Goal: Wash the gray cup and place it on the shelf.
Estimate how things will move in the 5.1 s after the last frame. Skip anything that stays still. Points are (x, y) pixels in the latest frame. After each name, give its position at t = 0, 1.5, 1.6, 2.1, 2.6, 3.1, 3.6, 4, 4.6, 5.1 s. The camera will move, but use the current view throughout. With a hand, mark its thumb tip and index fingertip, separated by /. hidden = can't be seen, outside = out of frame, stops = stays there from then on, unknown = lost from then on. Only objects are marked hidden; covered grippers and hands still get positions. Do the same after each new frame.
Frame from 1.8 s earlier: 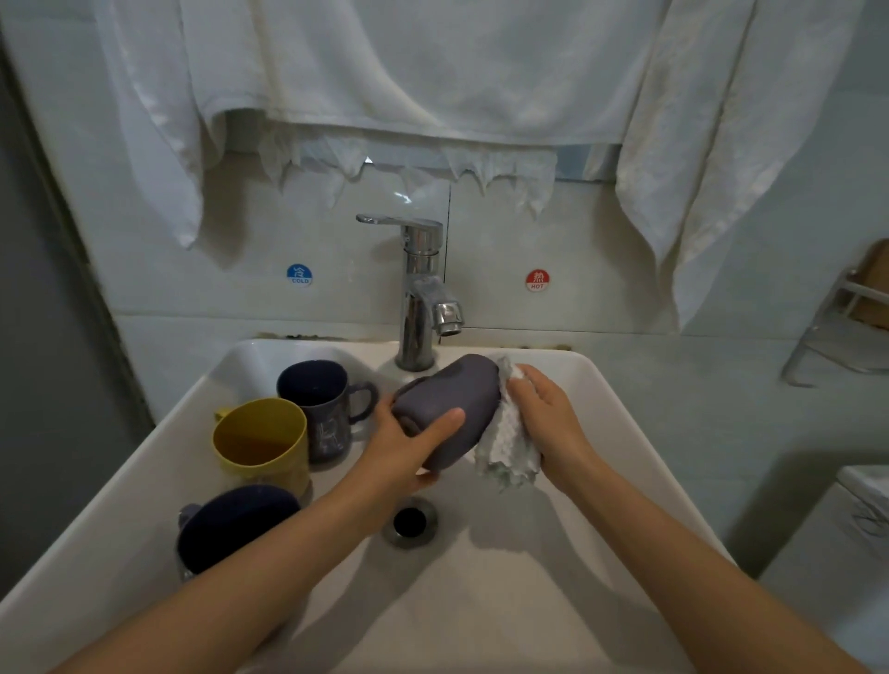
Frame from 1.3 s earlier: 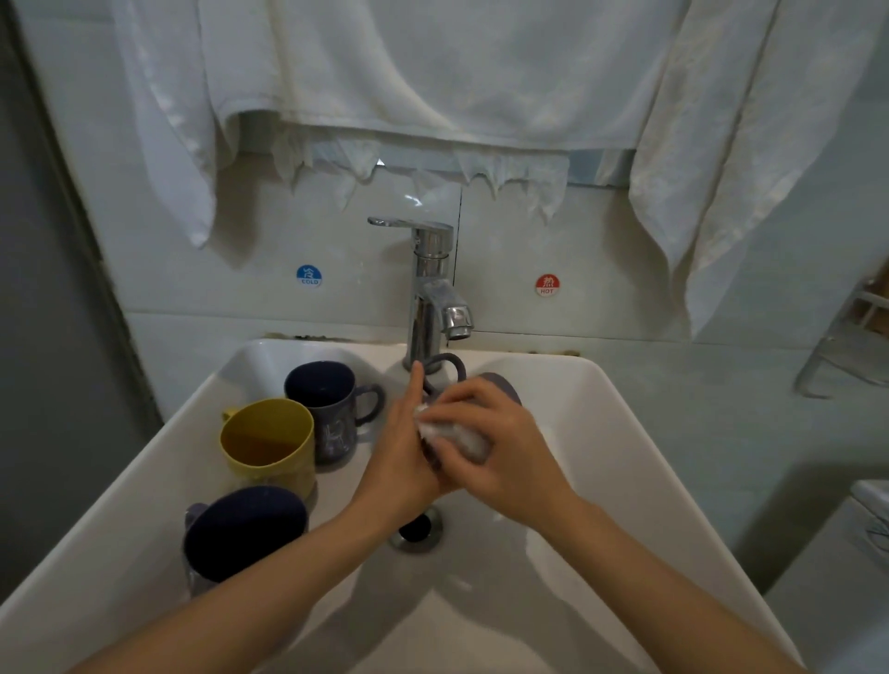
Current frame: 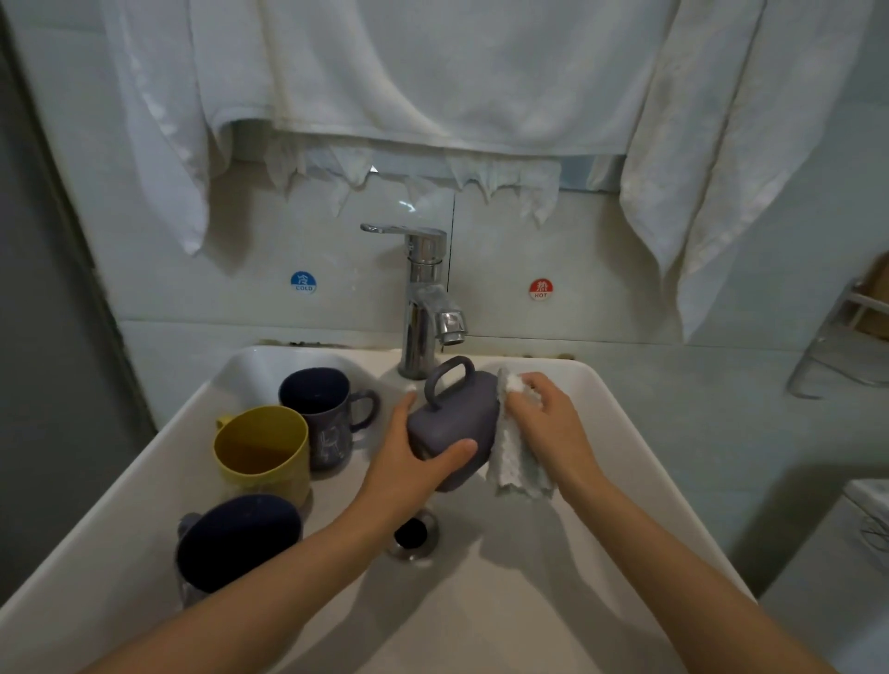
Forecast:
gray mug: (456, 422) (475, 462) (473, 455) (469, 427) (482, 428) (467, 412) (459, 409) (467, 428) (462, 428) (453, 432)
gray and white striped cloth: (517, 445) (487, 433) (493, 425) (538, 384) (538, 420) (533, 389) (551, 434) (550, 445) (533, 436) (521, 442)
left hand: (480, 445)/(415, 380) (505, 490)/(460, 388) (494, 485)/(447, 383) (475, 454)/(428, 376) (494, 476)/(441, 359) (476, 450)/(432, 377) (463, 454)/(419, 367) (454, 405)/(453, 396) (445, 396)/(427, 381) (419, 396)/(440, 405)
right hand: (504, 392)/(505, 388) (480, 381)/(491, 412) (489, 373)/(487, 398) (532, 346)/(532, 333) (520, 372)/(501, 388) (516, 354)/(513, 340) (535, 370)/(550, 375) (510, 404)/(492, 400) (493, 480)/(472, 413) (450, 462)/(462, 422)

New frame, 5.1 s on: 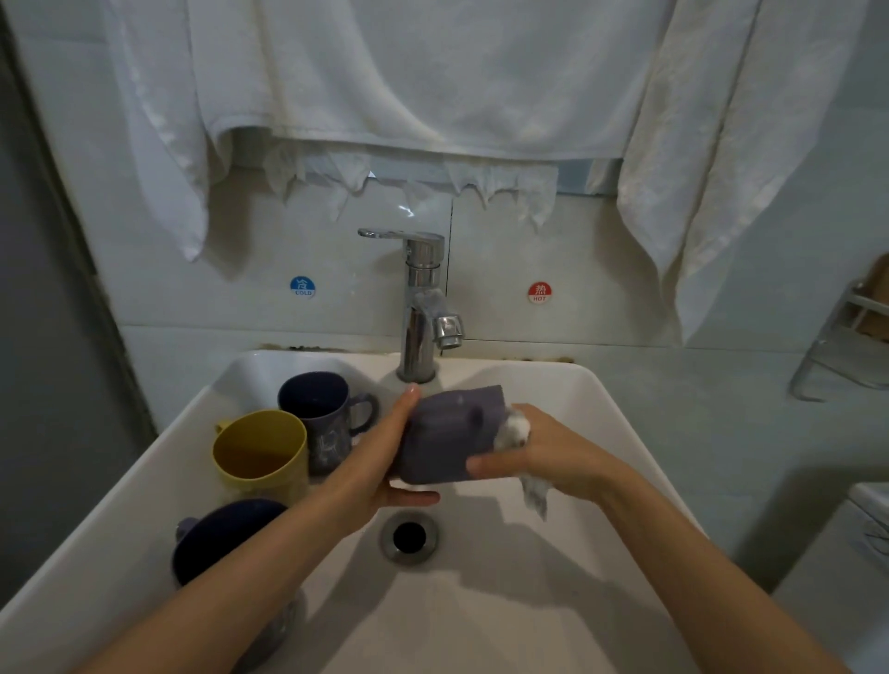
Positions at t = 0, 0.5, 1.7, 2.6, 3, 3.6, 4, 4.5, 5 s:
gray mug: (450, 435) (443, 444) (451, 436) (446, 432) (448, 434) (441, 428) (458, 421) (436, 428) (427, 440)
gray and white striped cloth: (518, 445) (503, 450) (518, 448) (512, 453) (520, 464) (508, 460) (529, 450) (493, 434) (477, 456)
left hand: (417, 399)/(438, 408) (410, 390)/(423, 404) (425, 380)/(417, 379) (415, 376)/(413, 377) (435, 383)/(429, 370) (428, 376)/(420, 371) (432, 379)/(425, 350) (391, 374)/(407, 388) (391, 386)/(409, 411)
right hand: (446, 465)/(459, 425) (447, 481)/(450, 428) (454, 437)/(464, 418) (446, 442)/(454, 418) (467, 400)/(448, 403) (462, 387)/(456, 407) (491, 368)/(456, 394) (438, 418)/(445, 408) (423, 491)/(430, 441)

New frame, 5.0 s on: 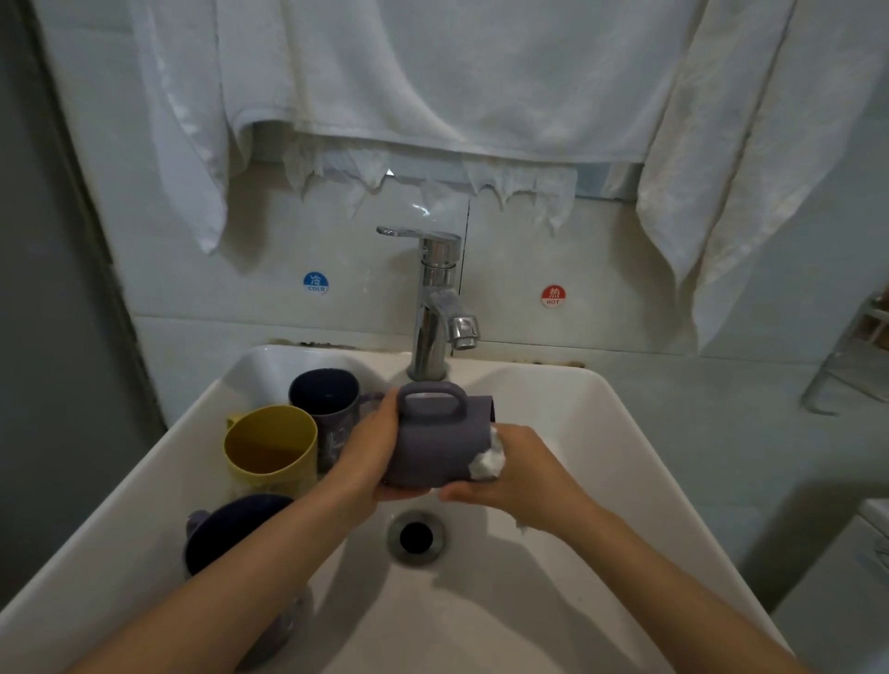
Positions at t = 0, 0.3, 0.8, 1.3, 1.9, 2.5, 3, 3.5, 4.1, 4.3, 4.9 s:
gray mug: (439, 441) (448, 449) (446, 441) (443, 443) (449, 432) (445, 426) (446, 439) (473, 466) (484, 466) (485, 468) (453, 447)
gray and white striped cloth: (489, 459) (518, 472) (500, 450) (497, 451) (500, 450) (534, 450) (572, 466) (637, 456) (622, 467) (617, 455) (641, 457)
left hand: (403, 385)/(420, 411) (425, 373)/(432, 367) (414, 384)/(420, 392) (408, 387)/(413, 400) (414, 369)/(410, 376) (411, 369)/(404, 364) (413, 398)/(409, 402) (450, 419)/(448, 408) (457, 423)/(443, 396) (458, 425)/(446, 398) (419, 411)/(426, 413)
right hand: (434, 492)/(442, 442) (458, 430)/(441, 424) (439, 483)/(443, 431) (439, 478)/(439, 429) (435, 475)/(438, 422) (483, 458)/(499, 445) (575, 429)/(588, 443) (631, 414)/(647, 416) (648, 409)/(654, 412) (609, 440)/(647, 441) (483, 496)/(479, 380)

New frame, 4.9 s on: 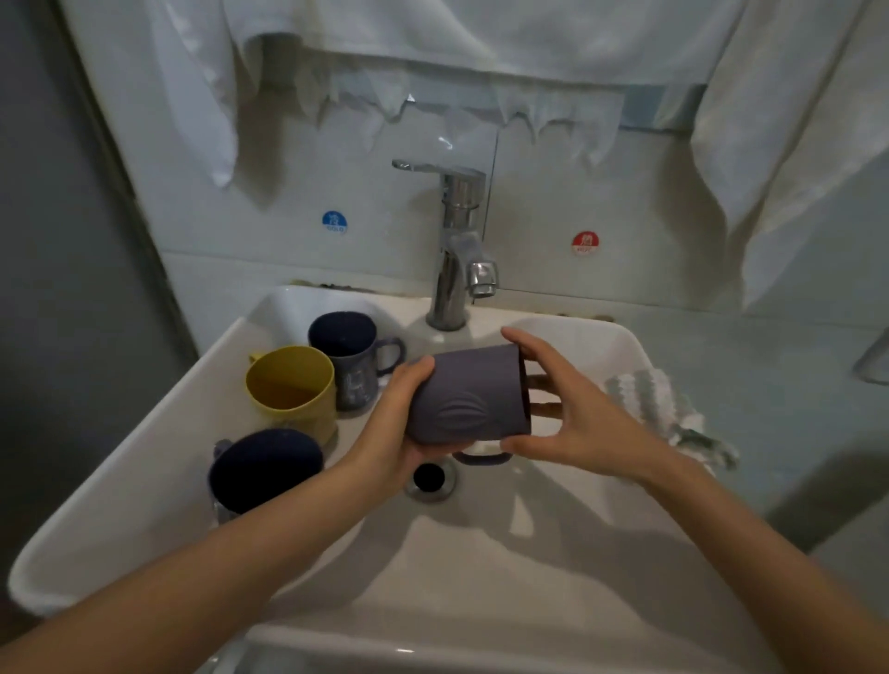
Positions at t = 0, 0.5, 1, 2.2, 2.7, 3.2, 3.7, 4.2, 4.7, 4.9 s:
gray mug: (468, 396) (517, 396) (578, 411) outside outside outside outside outside outside hidden
left hand: (436, 359)/(444, 361) (525, 426)/(487, 325) (613, 442)/(571, 326) outside outside outside outside outside outside outside
right hand: (495, 446)/(499, 331) (500, 370)/(525, 315) (616, 413)/(639, 309) outside outside outside outside outside outside outside

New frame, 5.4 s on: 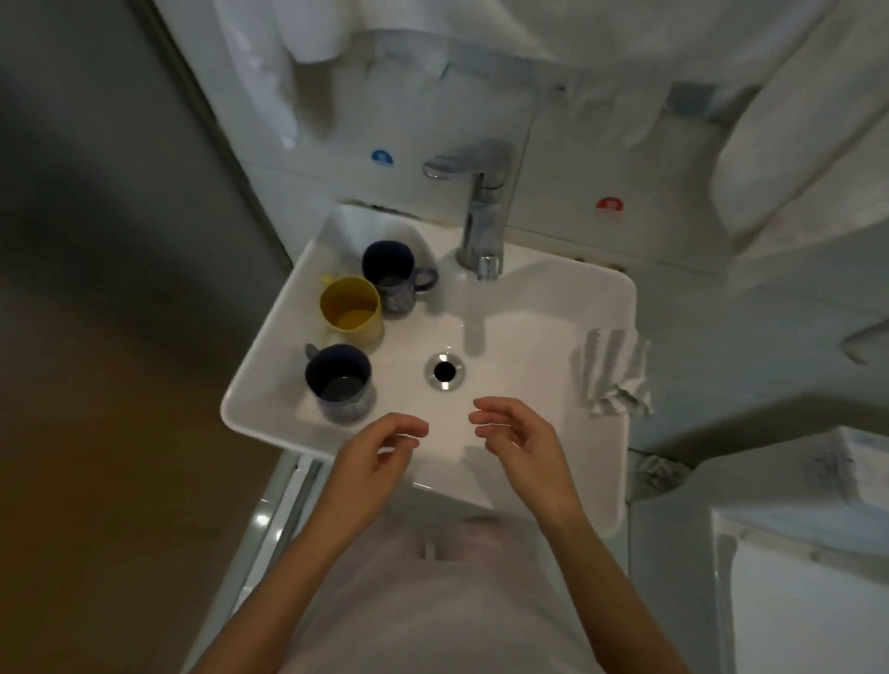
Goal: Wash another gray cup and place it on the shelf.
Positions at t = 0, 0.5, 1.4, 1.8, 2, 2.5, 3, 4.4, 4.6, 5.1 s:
gray mug with white smears: (340, 382) (348, 383) (398, 401) (443, 379) (453, 347) (477, 344) (484, 338) (486, 341) (487, 332) (477, 332)
left hand: (409, 438)/(430, 432) (321, 379)/(341, 351) (350, 369)/(376, 369) (421, 370)/(422, 367) (445, 317)/(437, 330) (461, 321)/(473, 314) (466, 339)/(476, 316) (469, 340)/(483, 319) (480, 344)/(488, 312) (472, 345)/(480, 311)
right hand: (494, 437)/(472, 406) (361, 390)/(357, 358) (402, 397)/(393, 401) (465, 357)/(447, 347) (462, 345)/(475, 298) (491, 309)/(486, 316) (465, 209)/(445, 178) (525, 291)/(507, 307) (511, 343)/(500, 305) (486, 355)/(469, 310)

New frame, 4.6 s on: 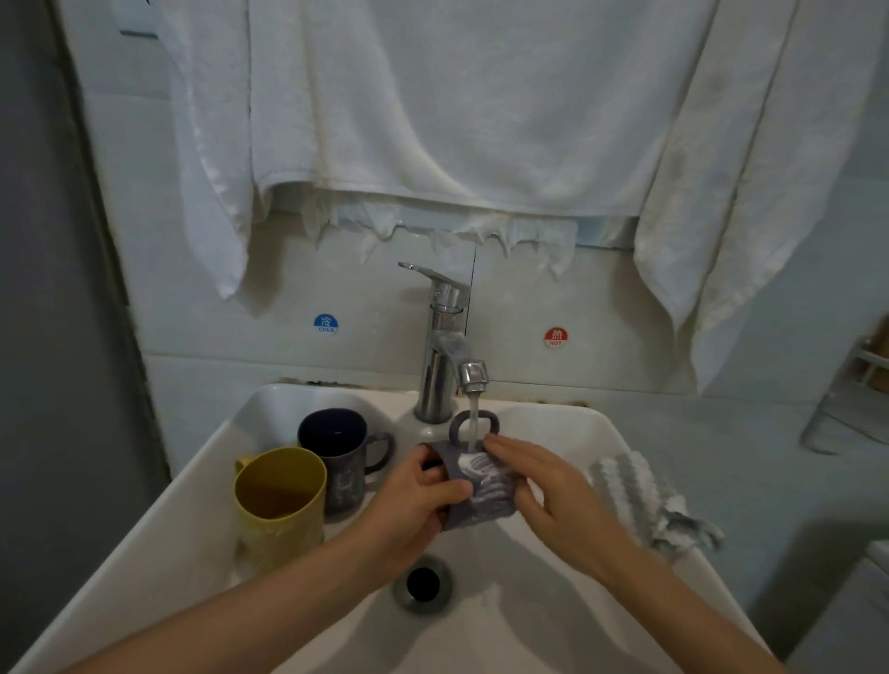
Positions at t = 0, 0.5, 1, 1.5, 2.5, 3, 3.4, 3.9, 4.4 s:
gray mug with white smears: (474, 482) (459, 490) (453, 487) (458, 493) (455, 500) (454, 496) (446, 482) (460, 481) (461, 492)
left hand: (472, 493)/(471, 451) (461, 500)/(458, 457) (460, 502)/(471, 465) (467, 499)/(480, 468) (454, 509)/(466, 477) (460, 522)/(472, 478) (453, 498)/(463, 463) (463, 515)/(466, 461) (457, 523)/(464, 470)
right hand: (511, 481)/(482, 438) (483, 512)/(449, 445) (490, 518)/(453, 452) (483, 522)/(449, 453) (492, 521)/(457, 472) (485, 519)/(453, 464) (465, 534)/(462, 474) (465, 447)/(475, 436) (496, 440)/(477, 423)

